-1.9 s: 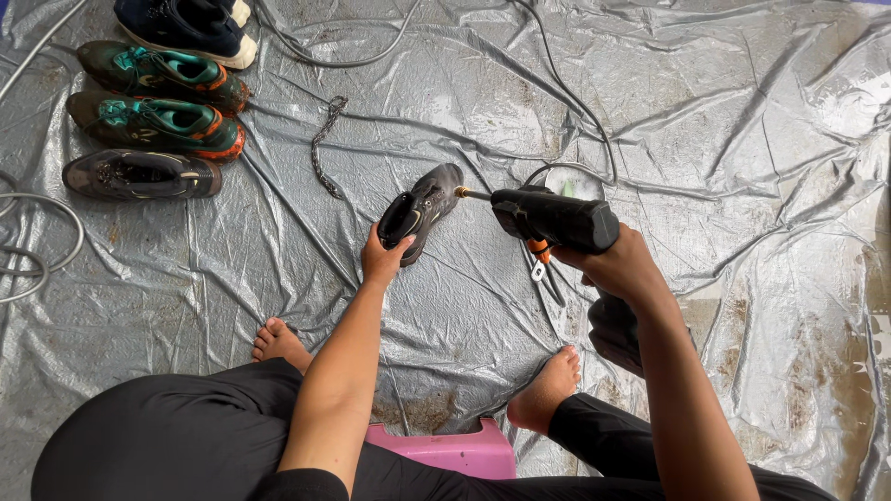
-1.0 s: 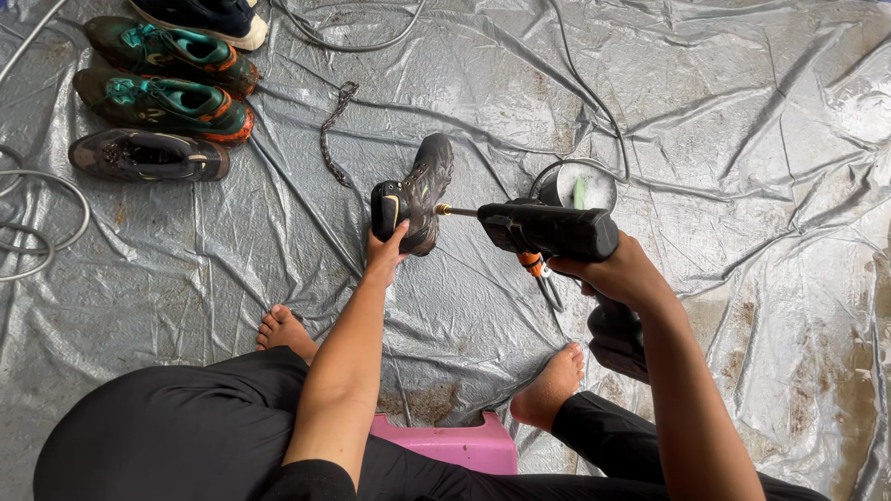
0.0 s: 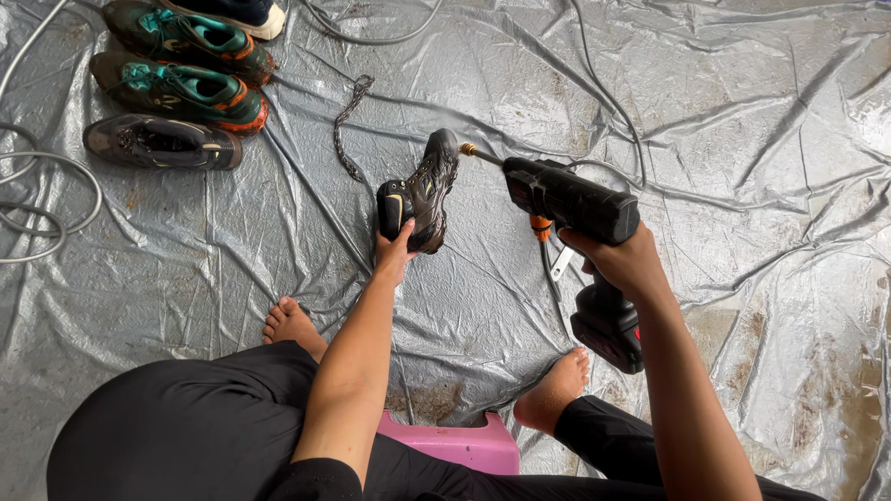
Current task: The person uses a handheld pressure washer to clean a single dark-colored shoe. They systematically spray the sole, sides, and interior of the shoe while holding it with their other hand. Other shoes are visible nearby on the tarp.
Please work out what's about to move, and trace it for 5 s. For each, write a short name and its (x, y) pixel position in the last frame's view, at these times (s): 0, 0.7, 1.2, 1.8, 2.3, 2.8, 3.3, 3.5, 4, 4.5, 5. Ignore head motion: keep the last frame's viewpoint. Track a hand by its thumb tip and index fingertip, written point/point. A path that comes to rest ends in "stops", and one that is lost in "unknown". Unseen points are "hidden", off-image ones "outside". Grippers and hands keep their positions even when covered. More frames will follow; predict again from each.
dark hiking shoe: (423, 193) (424, 195) (421, 195) (424, 190) (425, 184) (426, 181) (417, 184) (417, 187) (416, 186) (409, 182) (409, 182)
black cordless pressure washer gun: (574, 206) (557, 186) (564, 209) (563, 238) (555, 247) (554, 255) (563, 255) (567, 247) (567, 242) (562, 236) (561, 236)
left hand: (413, 216)/(390, 220) (417, 217)/(392, 221) (415, 216)/(391, 221) (417, 212)/(395, 220) (416, 213)/(394, 220) (423, 210)/(404, 220) (414, 216)/(407, 238) (412, 214)/(406, 237) (407, 216)/(420, 238) (400, 211)/(415, 231) (389, 209)/(414, 232)
right hand: (557, 233)/(579, 253) (543, 213)/(567, 230) (556, 242)/(579, 254) (561, 273)/(588, 282) (557, 286)/(588, 296) (557, 293)/(588, 296) (567, 292)/(598, 301) (563, 283)/(595, 295) (566, 278)/(594, 287) (562, 274)/(591, 284) (558, 270)/(590, 282)

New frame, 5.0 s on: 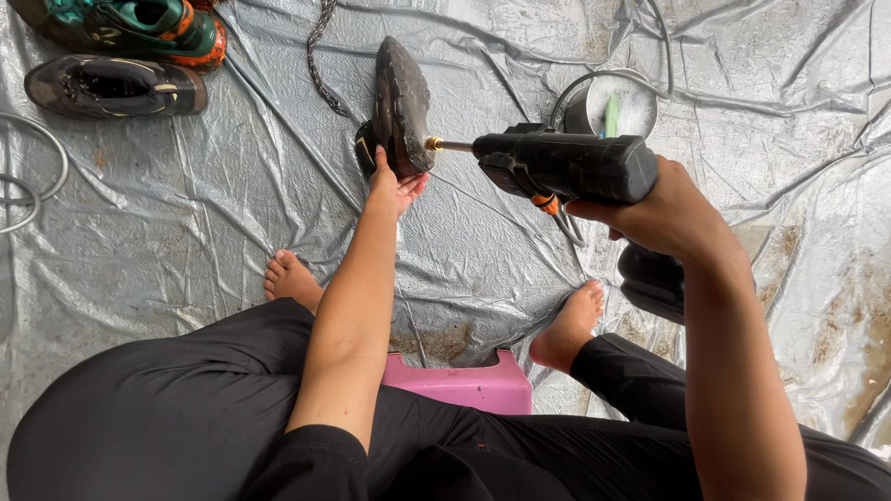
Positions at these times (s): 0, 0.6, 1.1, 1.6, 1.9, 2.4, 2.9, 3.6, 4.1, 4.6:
black cordless pressure washer gun: (568, 168) (580, 179) (577, 180) (579, 180) (586, 177) (602, 163) (620, 148) (612, 201) (605, 142) (637, 140)
left hand: (378, 144)/(409, 168) (387, 131)/(414, 161) (387, 127)/(418, 161) (384, 124)/(413, 161) (392, 124)/(412, 161) (373, 98)/(348, 134) (386, 56)/(366, 29) (364, 151)/(330, 94) (393, 141)/(365, 70) (395, 138)/(364, 75)
right hand: (564, 210)/(603, 222) (587, 226)/(603, 208) (586, 226)/(601, 210) (582, 227)/(612, 230) (586, 223)/(618, 229) (595, 214)/(627, 217) (629, 204)/(649, 171) (636, 248)/(658, 236) (621, 183)/(636, 145) (647, 167)/(649, 148)

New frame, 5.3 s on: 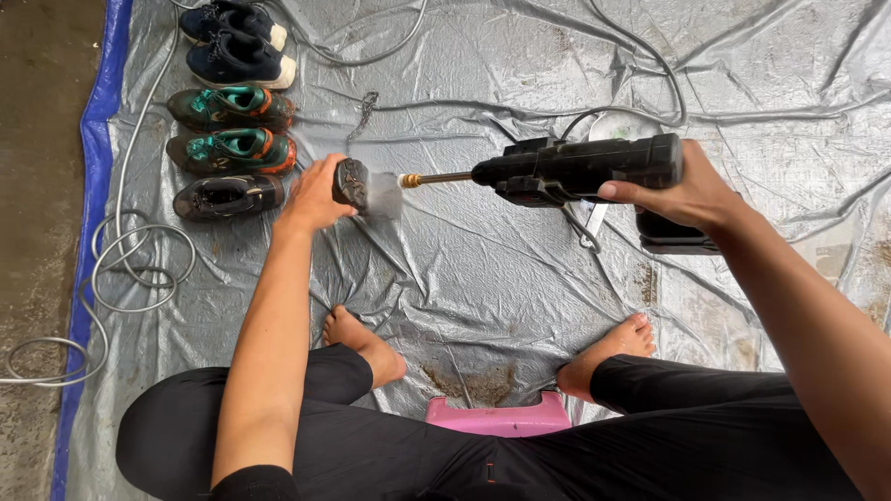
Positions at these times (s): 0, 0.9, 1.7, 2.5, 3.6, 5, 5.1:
dark hiking shoe: (362, 189) (365, 183) (363, 206) stops
black cordless pressure washer gun: (585, 171) (570, 183) (573, 201) (562, 202) (563, 192) (562, 207) (563, 204)
left hand: (354, 215)/(345, 159) (363, 210)/(354, 155) (358, 230)/(349, 177) (367, 230)/(358, 174) (363, 228)/(355, 175) stops
right hand: (607, 192)/(600, 163) (587, 201)/(605, 208) (591, 226)/(589, 202) (581, 227)/(581, 209) (570, 211)/(582, 195) (569, 228)/(579, 198) (572, 226)/(581, 199)

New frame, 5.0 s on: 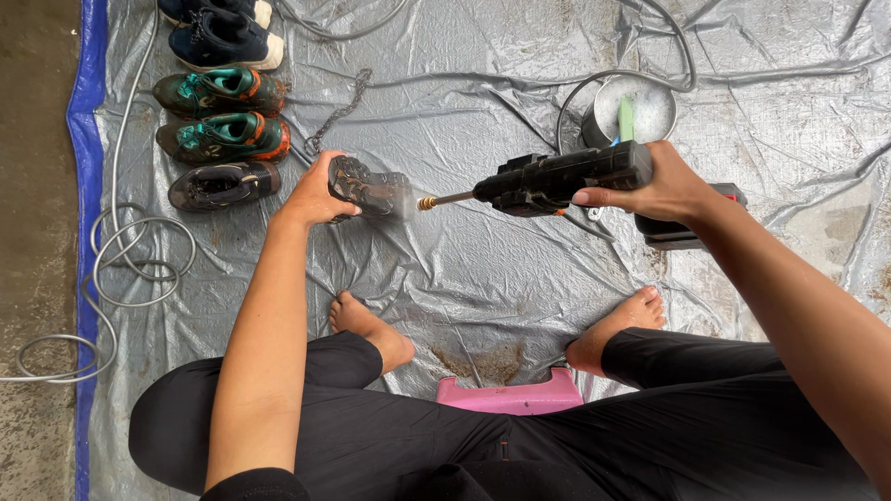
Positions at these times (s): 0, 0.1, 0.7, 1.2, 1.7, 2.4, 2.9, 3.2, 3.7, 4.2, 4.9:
dark hiking shoe: (368, 189) (367, 188) (367, 188) (367, 187) (367, 186) (364, 188) (363, 189) (363, 192) (363, 223) (408, 215) (444, 208)
black cordless pressure washer gun: (569, 178) (570, 175) (565, 178) (558, 179) (550, 177) (549, 172) (549, 182) (550, 186) (576, 171) (559, 190) (559, 162)
left hand: (359, 214)/(346, 158) (359, 215)/(346, 157) (359, 214)/(345, 157) (357, 212)/(344, 157) (356, 210)/(344, 155) (354, 214)/(340, 157) (353, 212)/(338, 157) (352, 217)/(336, 163) (342, 264)/(316, 219) (435, 248)/(385, 245) (494, 249)/(427, 217)
right hand: (578, 199)/(586, 168) (580, 198)/(588, 169) (578, 200)/(585, 176) (562, 201)/(578, 185) (560, 195)/(571, 176) (557, 190)/(573, 175) (552, 200)/(570, 186) (554, 204)/(573, 192) (582, 204)/(607, 189) (561, 221)/(594, 210) (563, 187)/(581, 179)

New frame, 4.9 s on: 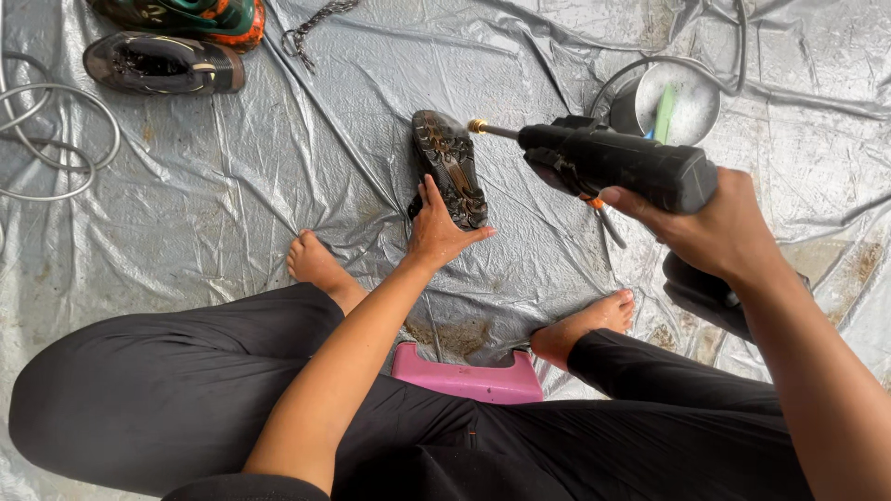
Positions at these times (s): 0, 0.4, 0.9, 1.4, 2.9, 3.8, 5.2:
black cordless pressure washer gun: (617, 167) (612, 152) (594, 127) (585, 124) (595, 133) (577, 139) (569, 130)
right hand: (615, 201)/(634, 193) (606, 175)/(622, 162) (587, 142)/(601, 130) (574, 135)/(609, 157) (576, 151)/(609, 162) (558, 160)/(592, 174) (560, 152)/(593, 159)

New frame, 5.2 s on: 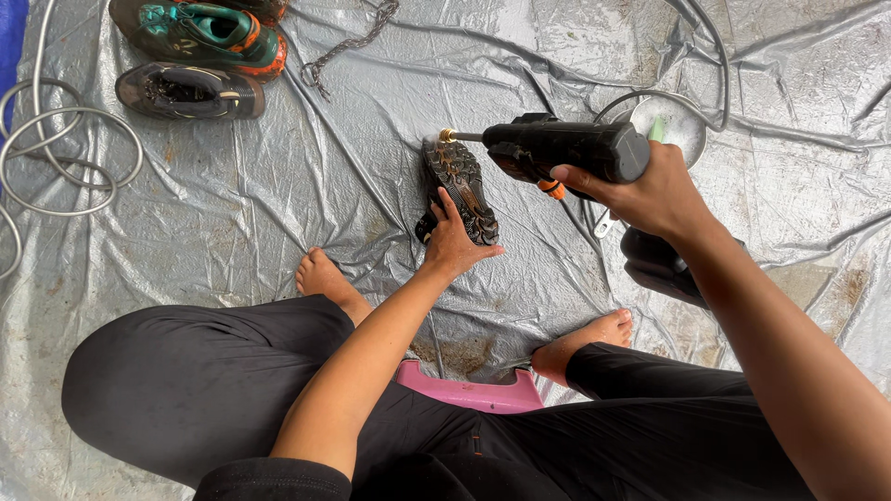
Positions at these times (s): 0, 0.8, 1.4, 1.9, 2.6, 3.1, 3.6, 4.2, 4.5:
black cordless pressure washer gun: (568, 153) (565, 155) (568, 162) (566, 166) (571, 170) (581, 181) (586, 184) (590, 188) (594, 194)
right hand: (561, 172)/(591, 180) (559, 176)/(590, 181) (561, 184)/(598, 198) (559, 184)/(595, 197) (568, 194)/(598, 196) (579, 209)/(602, 210) (583, 214)/(608, 218) (592, 218)/(622, 225) (596, 224)/(623, 229)

